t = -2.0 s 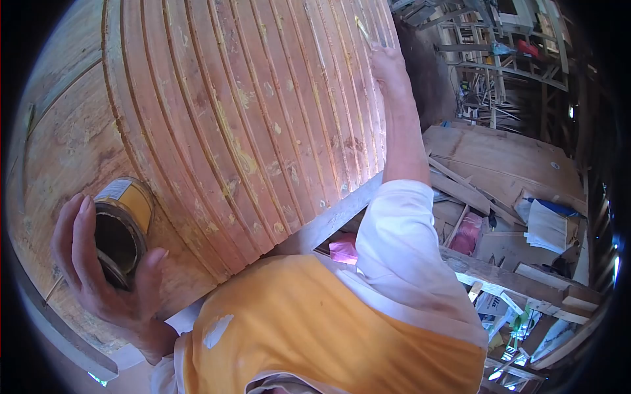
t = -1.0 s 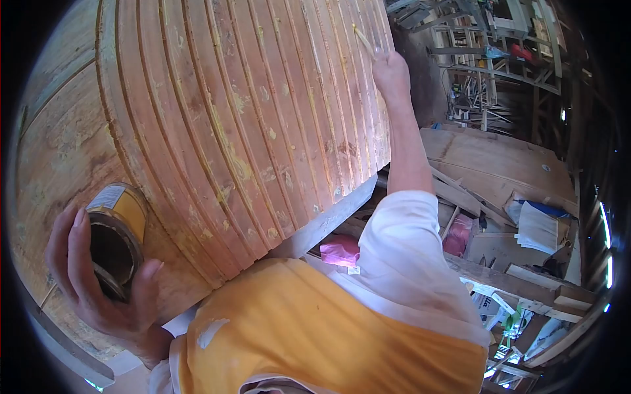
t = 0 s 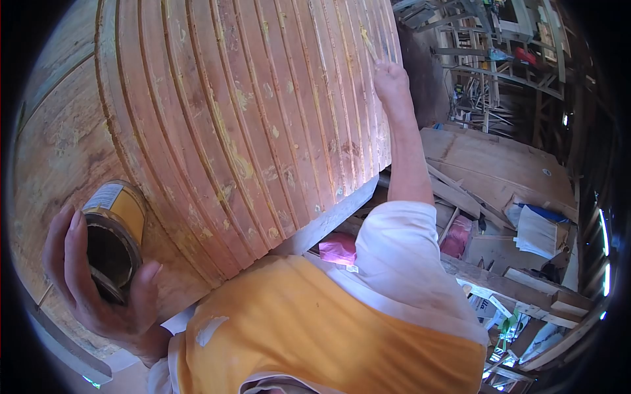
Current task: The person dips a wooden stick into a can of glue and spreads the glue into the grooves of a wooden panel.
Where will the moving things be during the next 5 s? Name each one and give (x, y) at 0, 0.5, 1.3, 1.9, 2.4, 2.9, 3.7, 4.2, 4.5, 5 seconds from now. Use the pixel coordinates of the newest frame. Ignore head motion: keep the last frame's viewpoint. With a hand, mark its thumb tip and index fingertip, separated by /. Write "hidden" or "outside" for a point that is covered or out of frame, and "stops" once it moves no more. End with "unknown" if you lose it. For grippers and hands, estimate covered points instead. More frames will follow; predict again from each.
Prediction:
thin wooden stick: (371, 46) (368, 41) (373, 41) (371, 39) (374, 50) (373, 51) (373, 22) (375, 36) (373, 28) (373, 19)
right hand: (375, 62)/(375, 73) (374, 57)/(373, 71) (382, 52)/(383, 65) (381, 52)/(388, 63) (385, 66)/(390, 73) (381, 64)/(389, 70) (379, 34)/(380, 47) (382, 44)/(383, 52) (375, 40)/(376, 45) (380, 31)/(385, 40)

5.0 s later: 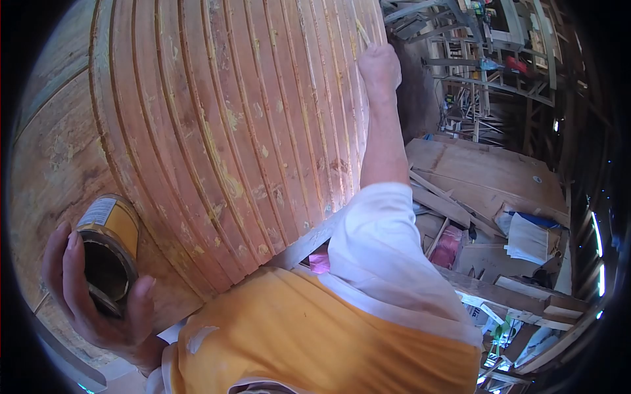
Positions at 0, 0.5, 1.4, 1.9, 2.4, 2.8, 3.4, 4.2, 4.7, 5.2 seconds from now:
thin wooden stick: (364, 34) (367, 42) (366, 50) (365, 44) (368, 65) (362, 26) (356, 24) (352, 32) (341, 20) (346, 38)
right hand: (371, 47)/(375, 56) (374, 60)/(383, 65) (370, 64)/(374, 70) (369, 60)/(365, 68) (375, 77)/(371, 87) (369, 38)/(368, 47) (364, 36)/(362, 44) (359, 48)/(369, 54) (348, 38)/(348, 49) (355, 52)/(359, 58)

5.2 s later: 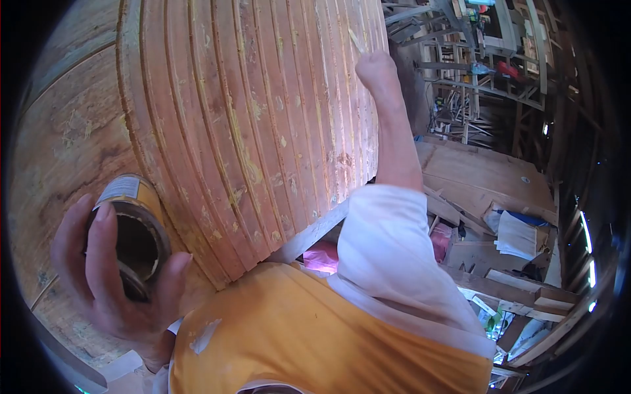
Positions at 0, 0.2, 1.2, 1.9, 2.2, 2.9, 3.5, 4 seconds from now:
yellow glue can: (131, 227) (132, 230) (152, 221) (149, 215) (147, 219) (150, 212) stops
thin wooden stick: (356, 42) (353, 30) (368, 69) (365, 68) (365, 69) (370, 61) (369, 60) (365, 69)
left hand: (175, 251)/(101, 201) (172, 247)/(103, 198) (157, 233)/(128, 189) (154, 233)/(129, 188) stops
right hand: (364, 56)/(365, 62) (360, 43)/(362, 48) (372, 83)/(368, 93) (370, 81)/(370, 93) (370, 80)/(373, 87) (379, 73)/(385, 80) (379, 77)/(387, 85) (368, 81)/(370, 92)

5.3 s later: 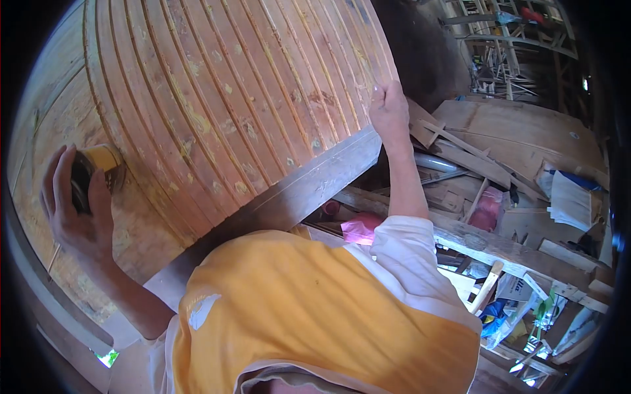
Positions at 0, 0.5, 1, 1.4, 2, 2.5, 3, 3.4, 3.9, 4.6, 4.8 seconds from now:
yellow glue can: (94, 170) (96, 174) (90, 174) (89, 174) (89, 174) (88, 178) (102, 194) (196, 213) (248, 215) (240, 211) (225, 200)
thin wooden stick: (370, 75) (354, 68) (345, 51) (339, 56) (342, 72) (339, 66) (362, 112) (391, 121) (277, 189) (279, 189) (367, 116)
left hand: (89, 171)/(70, 147) (88, 171)/(70, 148) (89, 172)/(67, 149) (91, 172)/(69, 151) (89, 171)/(67, 150) (96, 179)/(58, 154) (116, 199)/(64, 172) (212, 226)/(169, 188) (250, 219)/(270, 183) (259, 220)/(273, 187) (239, 216)/(199, 168)
right hand: (377, 87)/(384, 89) (362, 81)/(373, 84) (353, 62)/(358, 67) (353, 71)/(363, 79) (350, 83)/(358, 91) (348, 80)/(355, 86) (372, 119)/(376, 122) (396, 132)/(397, 136) (305, 197)/(316, 190) (301, 195)/(310, 187) (373, 134)/(377, 141)

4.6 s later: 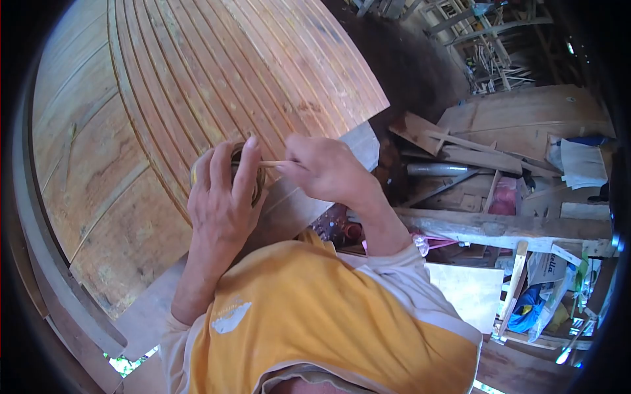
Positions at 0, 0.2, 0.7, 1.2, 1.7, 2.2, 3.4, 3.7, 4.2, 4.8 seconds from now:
yellow glue can: (237, 170) (225, 160) (139, 107) (138, 112) (137, 115) stops
thin wooden stick: (271, 164) (339, 106) (334, 24) (330, 21) (332, 17) (318, 12) (297, 3) stops
left hand: (255, 189)/(256, 141) (238, 182)/(207, 130) (145, 116)/(92, 104) (142, 123)/(98, 109) (140, 125)/(98, 115) (139, 129)/(101, 114) stops
right hand: (288, 167)/(296, 160) (345, 118)/(352, 125) (345, 32)/(351, 38) (338, 30)/(348, 35) (340, 26)/(347, 31) (328, 19)/(334, 25) (307, 8)/(317, 13) (308, 10)/(317, 14) (312, 8)/(320, 9) (310, 11)/(321, 8)

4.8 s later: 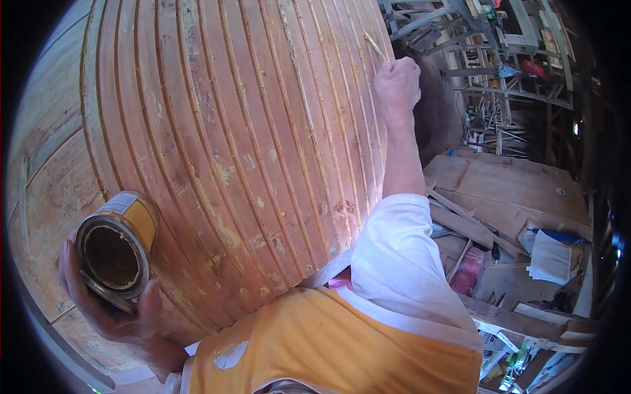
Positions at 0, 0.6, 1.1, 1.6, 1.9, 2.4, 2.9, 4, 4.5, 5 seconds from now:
yellow glue can: (116, 243) (117, 243) (116, 246) (113, 249) (110, 250) (108, 254) (107, 256) (119, 265) (243, 285) (66, 125)
thin wooden stick: (376, 47) (373, 47) (371, 48) (375, 58) (372, 49) (327, 15) (339, 15) (315, 55) (335, 33) (356, 13)
left hand: (138, 278)/(66, 243) (140, 279)/(67, 243) (139, 278)/(67, 243) (142, 278)/(67, 243) (162, 282)/(68, 248) (160, 285)/(66, 255) (160, 283)/(69, 253) (151, 261)/(79, 268) (241, 286)/(268, 286) unknown
right hand: (385, 66)/(399, 68) (380, 61)/(388, 69) (377, 61)/(382, 71) (381, 72)/(386, 81) (376, 64)/(381, 72) (337, 31)/(342, 39) (348, 30)/(357, 34) (348, 77)/(354, 82) (272, 248)/(270, 233) (369, 52)/(364, 63)

